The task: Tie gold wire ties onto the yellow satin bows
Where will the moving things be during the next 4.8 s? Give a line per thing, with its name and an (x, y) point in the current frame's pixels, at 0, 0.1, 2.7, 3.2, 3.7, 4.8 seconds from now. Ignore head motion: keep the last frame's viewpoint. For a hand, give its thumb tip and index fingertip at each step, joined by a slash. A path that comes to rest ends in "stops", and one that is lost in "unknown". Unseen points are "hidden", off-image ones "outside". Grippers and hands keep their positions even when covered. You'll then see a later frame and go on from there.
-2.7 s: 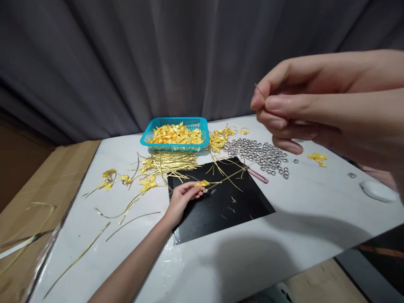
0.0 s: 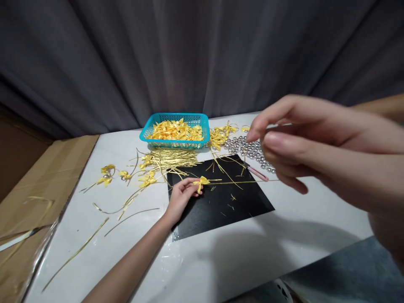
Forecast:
yellow satin bow with silver bell: (201, 183) (201, 183) (205, 191) (199, 184) (203, 178) (201, 180)
thin gold wire tie: (237, 183) (235, 185) (264, 148) (231, 185) (220, 192) (215, 191)
left hand: (202, 185)/(202, 182) (202, 186)/(201, 182) (205, 187)/(204, 186) (198, 178)/(199, 179) (200, 179)/(194, 182) (196, 181)/(189, 180)
right hand: (266, 134)/(254, 134) (254, 147)/(239, 152) unknown

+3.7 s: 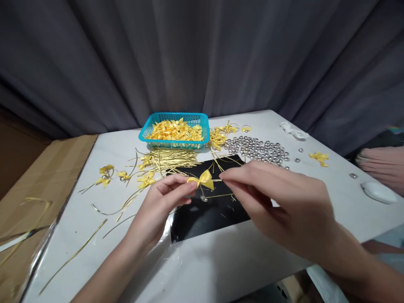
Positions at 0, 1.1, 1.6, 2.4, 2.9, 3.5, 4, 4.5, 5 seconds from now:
yellow satin bow with silver bell: (202, 180) (200, 183) (200, 183) (199, 180) (198, 177) (207, 193) (205, 186) (196, 172) (201, 180)
thin gold wire tie: (220, 195) (215, 194) (216, 196) (214, 195) (208, 199) hidden hidden (205, 180) (203, 194)
left hand: (199, 182)/(193, 185) (195, 185)/(188, 183) (196, 184)/(188, 184) (193, 183)/(189, 184) (184, 202)/(200, 193) (182, 227)/(208, 208) (185, 218)/(214, 197) (186, 192)/(203, 185) (194, 194)/(209, 187)
right hand: (237, 182)/(225, 185) (228, 182)/(216, 191) (231, 183)/(218, 194) (225, 189)/(219, 199) (227, 199)/(207, 195) (216, 209)/(206, 218) (205, 204)/(205, 199) (210, 181)/(212, 163) (199, 170)/(199, 177)

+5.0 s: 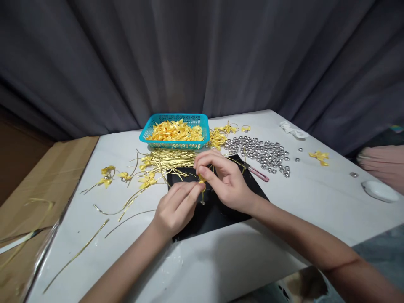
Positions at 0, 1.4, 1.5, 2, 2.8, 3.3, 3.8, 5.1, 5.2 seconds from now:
thin gold wire tie: (203, 194) (224, 174) (227, 171) (228, 170) (226, 175) (224, 185) (196, 202) (209, 173) (211, 171)
left hand: (194, 193)/(209, 187) (197, 195)/(206, 187) (197, 194)/(206, 186) (196, 193)/(205, 185) (194, 191)/(202, 184) (197, 187)/(199, 187) stops
right hand: (199, 169)/(199, 177) (225, 118)/(241, 133) (236, 111)/(252, 123) (285, 98)/(292, 91) (251, 113)/(267, 118) (239, 135)/(251, 147) (198, 186)/(204, 190) (240, 137)/(240, 152) (242, 125)/(242, 139)

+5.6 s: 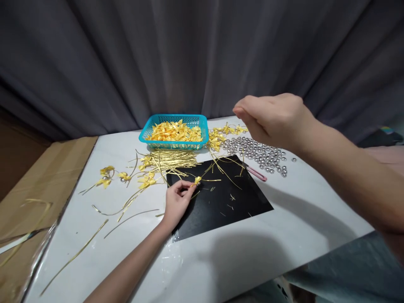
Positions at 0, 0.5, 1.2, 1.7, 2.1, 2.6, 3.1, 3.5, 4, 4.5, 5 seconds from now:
yellow satin bow with silver bell: (198, 181) (194, 179) (192, 177) (187, 179) (192, 186) (195, 188) (196, 185) (196, 181) (200, 182) (204, 185) (203, 195)
thin gold wire tie: (210, 167) (190, 199) (193, 199) (204, 179) (205, 177) (207, 170) (203, 170) (204, 169) (196, 198) (196, 203) (197, 206)
left hand: (198, 185)/(194, 187) (193, 183)/(190, 183) (190, 180)/(188, 181) (185, 179)/(182, 181) (188, 182)/(187, 185) (193, 181)/(192, 187) (192, 180)/(192, 186) (193, 180)/(192, 185) (195, 182)/(194, 184) (200, 188)/(195, 188) (201, 190)/(197, 198)
right hand: (235, 114)/(237, 121) (193, 185)/(201, 190) (198, 181)/(199, 185) (222, 175)/(224, 175) (210, 169)/(221, 173) (218, 144)/(231, 149) (208, 152)/(226, 156) (211, 164)/(213, 161) (195, 182)/(198, 186) (199, 185)/(200, 195) (198, 185)/(194, 190)

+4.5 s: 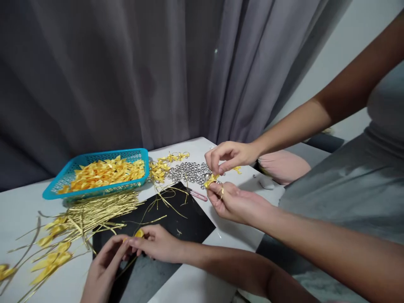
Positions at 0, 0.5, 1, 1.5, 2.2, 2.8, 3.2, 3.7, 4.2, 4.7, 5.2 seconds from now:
yellow satin bow with silver bell: (138, 235) (137, 249) (137, 252) (134, 243) (132, 246) (134, 251) (132, 249) (133, 256) (128, 247) (128, 249) (135, 253)
thin gold wire tie: (126, 266) (127, 271) (124, 273) (124, 273) (131, 273) (131, 274) (135, 272) (126, 279) (130, 270) (126, 272) (147, 231)
left hand: (132, 242)/(130, 241) (131, 246)/(130, 257) (132, 243)/(132, 250) (131, 244)/(130, 246) (128, 242)/(128, 243) (128, 243)/(129, 249) (127, 242)/(130, 246) (130, 244)/(130, 238) (124, 241)/(123, 238) (125, 241)/(124, 237) (131, 243)/(131, 252)
right hand: (125, 242)/(135, 250) (128, 239)/(125, 247) (127, 243)/(137, 253) (124, 258)/(135, 233) (131, 269)/(150, 256) (131, 262)/(128, 245) (133, 245)/(138, 245) (130, 269)/(124, 244) (145, 224)/(143, 233) (132, 251)/(133, 251) (154, 223)/(159, 226)

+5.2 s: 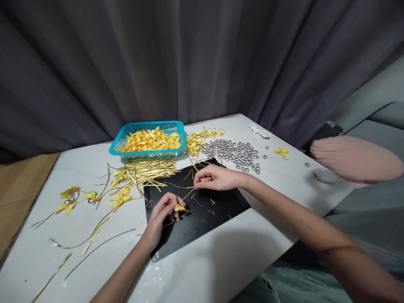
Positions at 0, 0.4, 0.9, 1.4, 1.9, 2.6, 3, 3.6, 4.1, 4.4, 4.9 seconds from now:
yellow satin bow with silver bell: (180, 208) (182, 207) (182, 210) (178, 207) (178, 200) (179, 193) (176, 191) (175, 193) (174, 192) (171, 194) (180, 199)
thin gold wire tie: (189, 194) (188, 195) (187, 195) (195, 181) (175, 219) (175, 217) (174, 217) (173, 219) (175, 217) (174, 218) (181, 184)
left hand: (177, 199)/(176, 206) (178, 200)/(181, 203) (179, 201)/(181, 207) (176, 199)/(177, 205) (174, 198)/(178, 197) (173, 194)/(174, 195) (172, 195)/(169, 191) (173, 195)/(173, 193) (172, 194)/(171, 194) (175, 197)/(172, 193) (183, 200)/(181, 200)
right hand: (195, 188)/(199, 191) (195, 187)/(197, 191) (193, 185)/(194, 189) (213, 161)/(214, 164) (197, 155)/(194, 151) (176, 199)/(181, 200) (177, 197)/(179, 198) (177, 199)/(174, 197) (177, 178)/(176, 182) (172, 184)/(174, 188) (181, 167)/(182, 170)

